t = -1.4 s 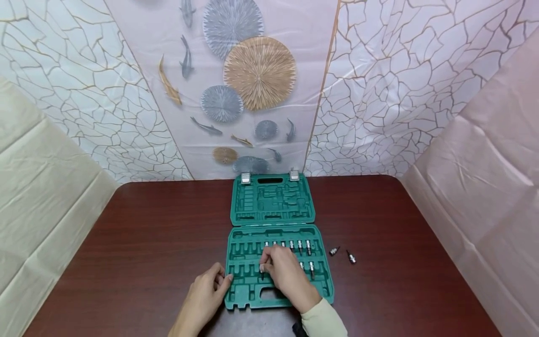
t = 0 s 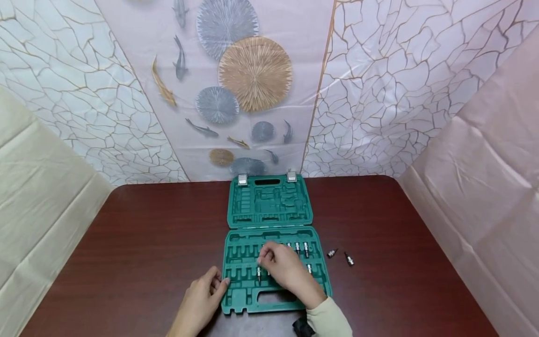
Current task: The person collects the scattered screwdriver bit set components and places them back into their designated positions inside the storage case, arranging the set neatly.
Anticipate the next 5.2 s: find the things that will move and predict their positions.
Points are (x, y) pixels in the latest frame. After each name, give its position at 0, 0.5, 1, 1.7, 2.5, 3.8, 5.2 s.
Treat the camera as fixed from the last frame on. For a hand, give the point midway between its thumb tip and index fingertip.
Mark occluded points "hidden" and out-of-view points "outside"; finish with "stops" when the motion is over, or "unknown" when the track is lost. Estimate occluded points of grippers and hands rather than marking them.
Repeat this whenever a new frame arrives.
chrome socket screwdriver bit: (349, 259) (350, 259) (350, 259) (348, 259) (347, 261) (332, 250) (258, 244)
right hand: (265, 260) (314, 242) (355, 251) (351, 259) (347, 262) (335, 250) (262, 246)

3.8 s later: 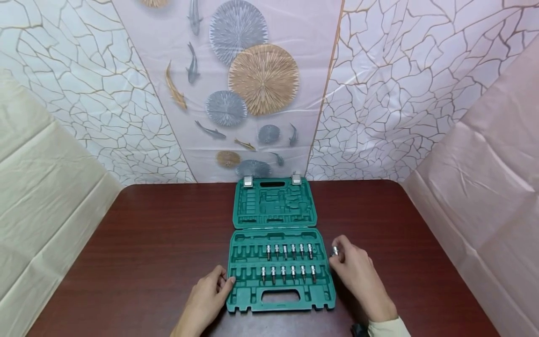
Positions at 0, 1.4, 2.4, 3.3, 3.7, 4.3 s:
chrome socket screwdriver bit: (336, 251) (262, 244) (261, 250) stops
right hand: (338, 252) (266, 246) (265, 259) (284, 242) (318, 243) (338, 259)

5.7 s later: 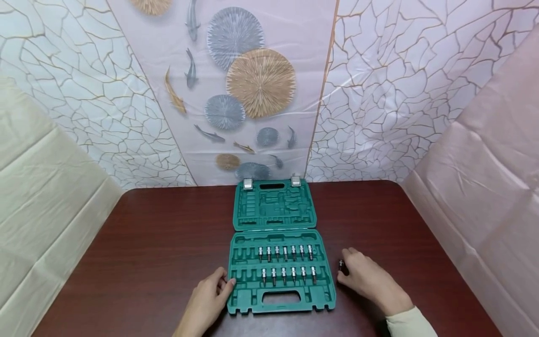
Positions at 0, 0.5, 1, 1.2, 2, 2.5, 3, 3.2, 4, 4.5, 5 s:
chrome socket screwdriver bit: (341, 265) (328, 249) (296, 249) (281, 249) (253, 258) hidden hidden hidden hidden (259, 267) (259, 267)
left hand: (240, 281) (241, 284) (240, 287) (241, 288) (242, 290) (242, 290) (242, 290) (242, 289) (243, 287) (246, 286) (240, 238)
right hand: (347, 269) (333, 252) (301, 251) (287, 251) (261, 261) (265, 265) (264, 263) (265, 263) (262, 265) (268, 274) (318, 215)

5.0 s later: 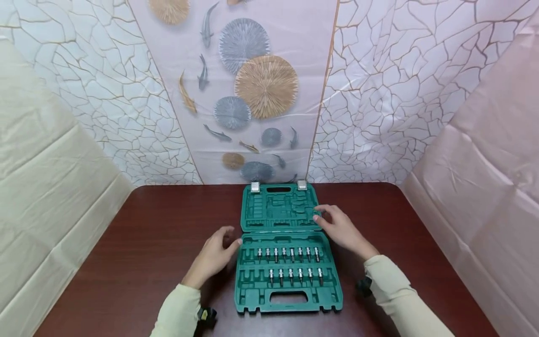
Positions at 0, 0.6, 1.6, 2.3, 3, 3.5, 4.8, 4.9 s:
green plastic tool case: (285, 247) (285, 248) (284, 243) (283, 229) (283, 221) (283, 218) (283, 225) (283, 227)
left hand: (244, 232) (246, 204) (249, 198) (248, 187) (246, 182) (246, 182) (246, 199) (246, 200)
right hand: (318, 211) (324, 202) (323, 196) (330, 186) (330, 182) (330, 182) (333, 192) (334, 193)

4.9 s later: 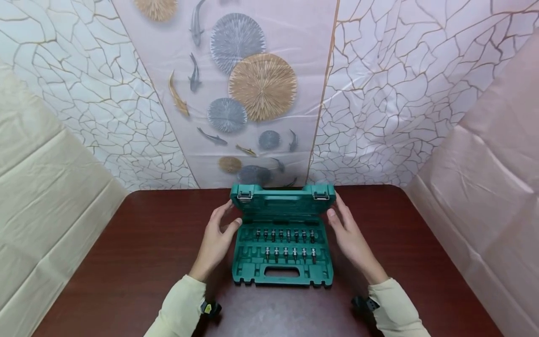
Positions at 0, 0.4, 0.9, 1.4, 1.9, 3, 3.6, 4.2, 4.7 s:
green plastic tool case: (282, 235) (283, 242) (282, 244) (283, 243) (286, 241) (290, 247) stops
left hand: (243, 207) (239, 212) (241, 218) (243, 227) (248, 239) (253, 263) (253, 269) (253, 277) (262, 289)
right hand: (336, 199) (337, 207) (337, 216) (337, 226) (338, 238) (340, 266) (338, 271) (343, 276) (331, 291)

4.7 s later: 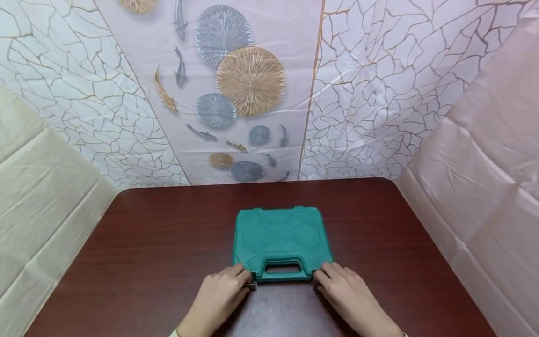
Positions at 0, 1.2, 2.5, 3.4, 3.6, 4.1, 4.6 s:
green plastic tool case: (281, 244) (281, 245) (281, 244) (282, 245) (281, 244) (269, 239) (261, 232)
left hand: (254, 285) (260, 266) unknown
right hand: (322, 284) (317, 263) (314, 262) (324, 251) (323, 251) (310, 246) (302, 238)

